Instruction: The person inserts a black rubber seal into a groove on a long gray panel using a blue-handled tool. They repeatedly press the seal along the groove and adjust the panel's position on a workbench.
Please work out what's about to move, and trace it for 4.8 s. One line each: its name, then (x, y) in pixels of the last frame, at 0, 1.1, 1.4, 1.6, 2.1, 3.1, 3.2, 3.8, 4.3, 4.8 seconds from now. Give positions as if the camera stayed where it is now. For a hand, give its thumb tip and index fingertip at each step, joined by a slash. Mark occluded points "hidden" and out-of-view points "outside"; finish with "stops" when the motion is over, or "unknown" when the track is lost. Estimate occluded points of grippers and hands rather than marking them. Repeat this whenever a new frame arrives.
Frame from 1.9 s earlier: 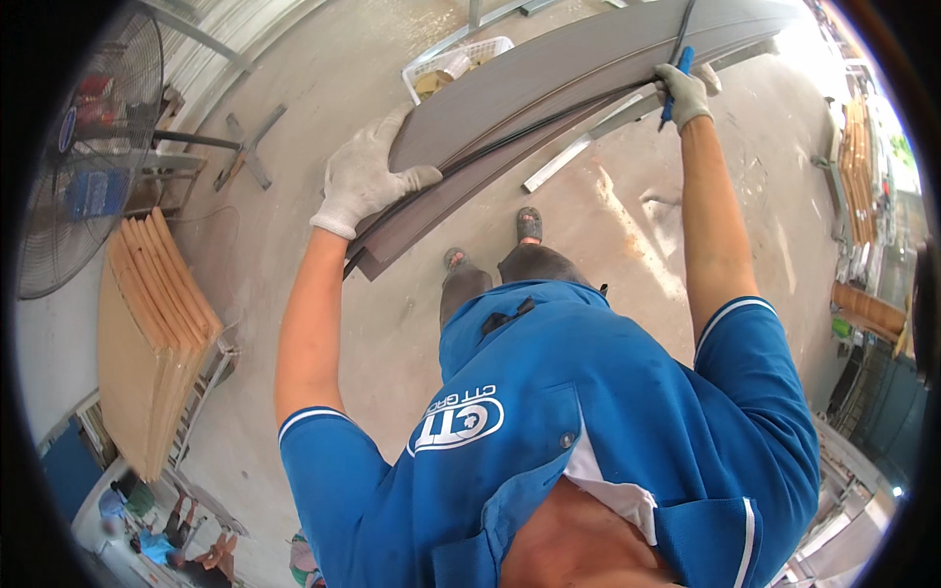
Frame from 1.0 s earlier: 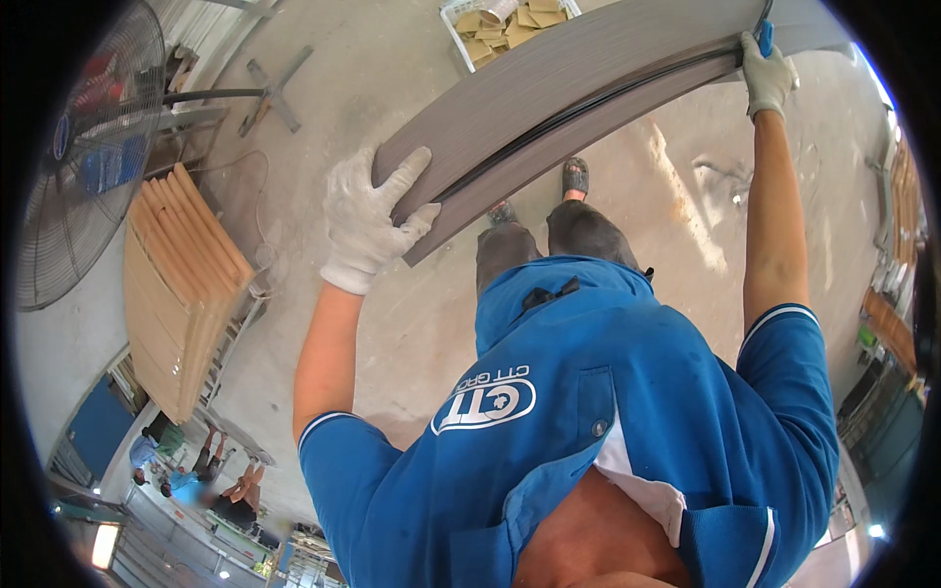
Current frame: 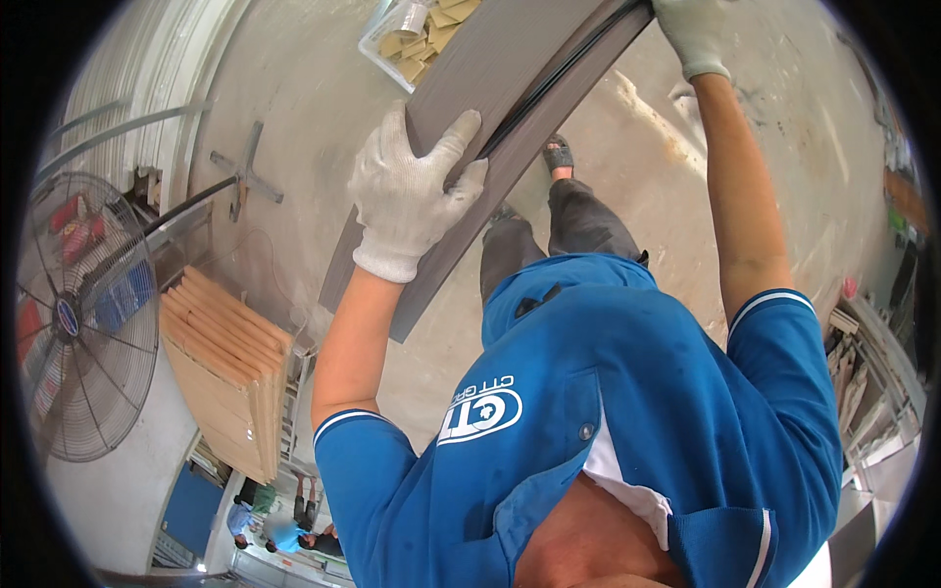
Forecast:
long black rubber seal: (547, 82) outside outside outside outside outside outside hidden outside outside
left hand: (473, 165)/(472, 116) (561, 35)/outside (549, 41)/outside (546, 44)/outside (562, 33)/outside unknown

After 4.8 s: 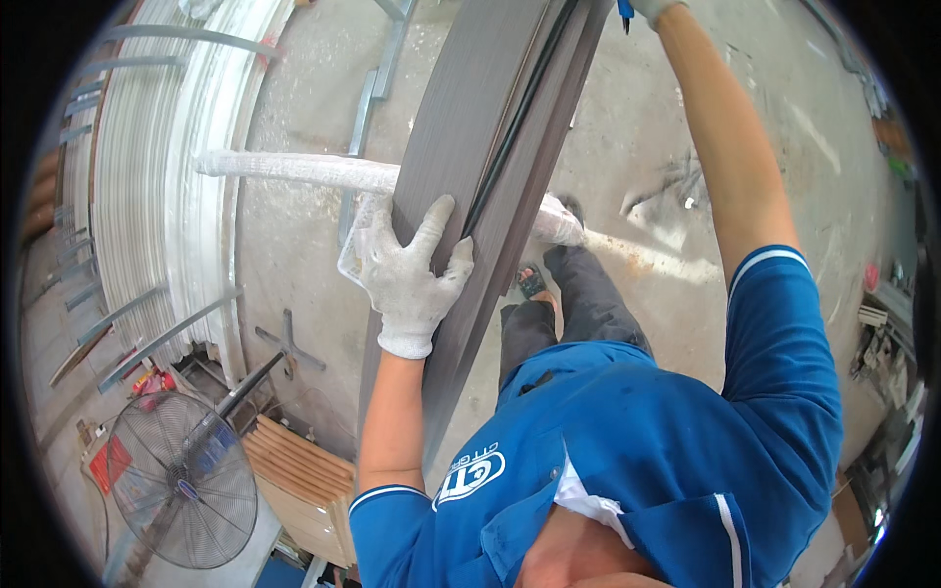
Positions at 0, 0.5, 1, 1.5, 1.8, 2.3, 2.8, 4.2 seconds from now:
blue utility knife: (625, 12) (644, 15) (636, 18) (638, 13) (640, 14) (642, 12) (641, 6) hidden
long black rubber seal: (510, 135) (527, 123) (506, 140) (516, 124) (526, 94) (508, 155) (506, 134) (542, 18)
left hand: (459, 243)/(444, 198) (457, 254)/(441, 210) (459, 251)/(440, 205) (477, 209)/(464, 161) (494, 165)/(483, 119) (491, 157)/(442, 103) (482, 204)/(440, 154) (532, 45)/(514, 8)

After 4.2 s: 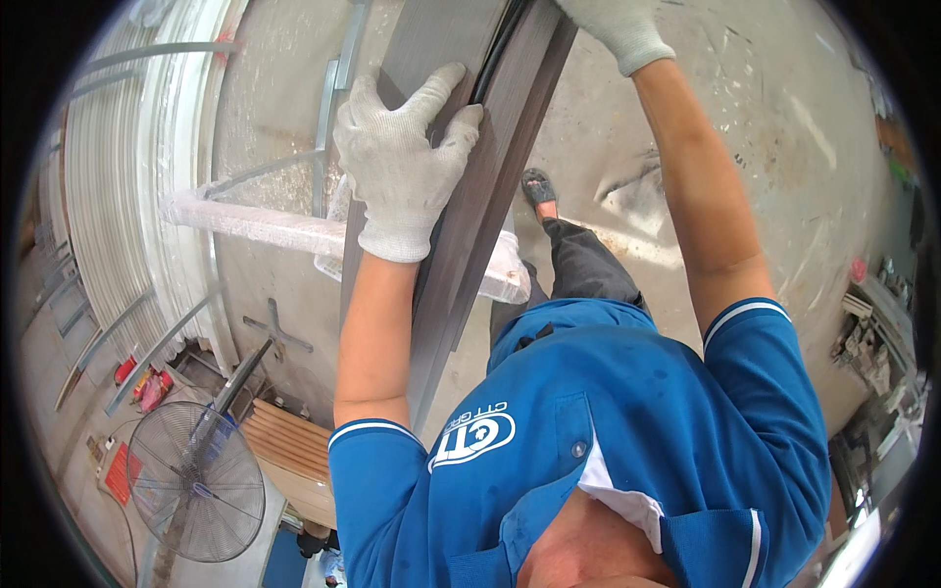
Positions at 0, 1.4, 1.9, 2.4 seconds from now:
blue utility knife: hidden (525, 110) (469, 339) (480, 340)
long black rubber seal: (488, 71) (422, 201) (416, 253) (411, 315)
left hand: (473, 113)/(450, 69) (505, 5)/outside unknown
right hand: outside (501, 142)/(521, 83) (440, 367)/(427, 339) (439, 395)/(419, 392)

